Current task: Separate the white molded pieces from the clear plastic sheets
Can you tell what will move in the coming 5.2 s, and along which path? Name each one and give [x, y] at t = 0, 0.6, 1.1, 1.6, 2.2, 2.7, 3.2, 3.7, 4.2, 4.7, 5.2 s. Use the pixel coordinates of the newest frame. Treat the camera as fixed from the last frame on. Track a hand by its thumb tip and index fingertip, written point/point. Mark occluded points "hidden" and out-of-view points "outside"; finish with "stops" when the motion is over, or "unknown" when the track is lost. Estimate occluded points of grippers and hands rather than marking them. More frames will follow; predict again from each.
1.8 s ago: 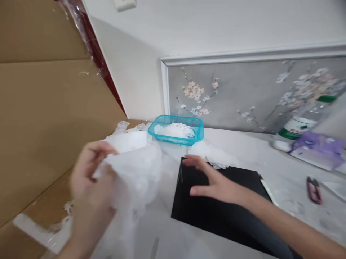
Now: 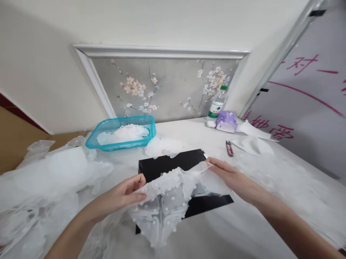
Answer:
translucent plastic sheet with molded pieces: [168, 201] [177, 203] [183, 207] [184, 206] [186, 218] stops
white craft knife: [206, 156] [206, 156] [208, 158] [210, 146] [171, 169] [149, 176] [150, 175] [148, 177] [165, 170] [170, 171] [177, 166]
left hand: [147, 193]/[141, 193] [149, 175]/[142, 159] [152, 210]/[150, 191] outside/[172, 242] [162, 202]/[158, 181] stops
right hand: [208, 165]/[204, 169] [214, 159]/[213, 160] [210, 161]/[213, 164] [215, 148]/[213, 148] [184, 168]/[176, 165] [162, 178]/[158, 175] [168, 173]/[163, 176] [165, 174]/[159, 174] [179, 168]/[177, 169] [184, 171]/[179, 170] [194, 167]/[186, 169]

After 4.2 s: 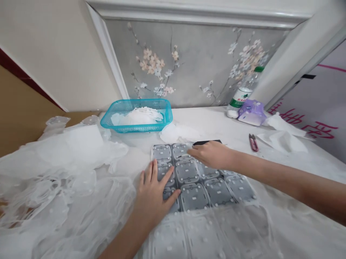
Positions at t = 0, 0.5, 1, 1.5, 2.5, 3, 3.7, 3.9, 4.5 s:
white craft knife: [188, 155] [191, 157] [200, 153] [197, 150] [193, 156] [219, 154] [202, 150] [177, 174] [170, 184]
left hand: [176, 188]/[173, 167] [176, 188]/[173, 167] [176, 188]/[173, 167] [177, 188]/[174, 166] [182, 193]/[187, 176] [181, 193]/[187, 175] [163, 183]/[159, 161] [161, 192]/[157, 162] [163, 204]/[161, 166]
right hand: [198, 156]/[194, 157] [203, 158]/[195, 158] [215, 156]/[205, 157] [209, 154]/[205, 154] [208, 159]/[200, 160] [227, 163]/[219, 152] [203, 148]/[197, 145] [189, 174]/[181, 172] [188, 185]/[175, 184]

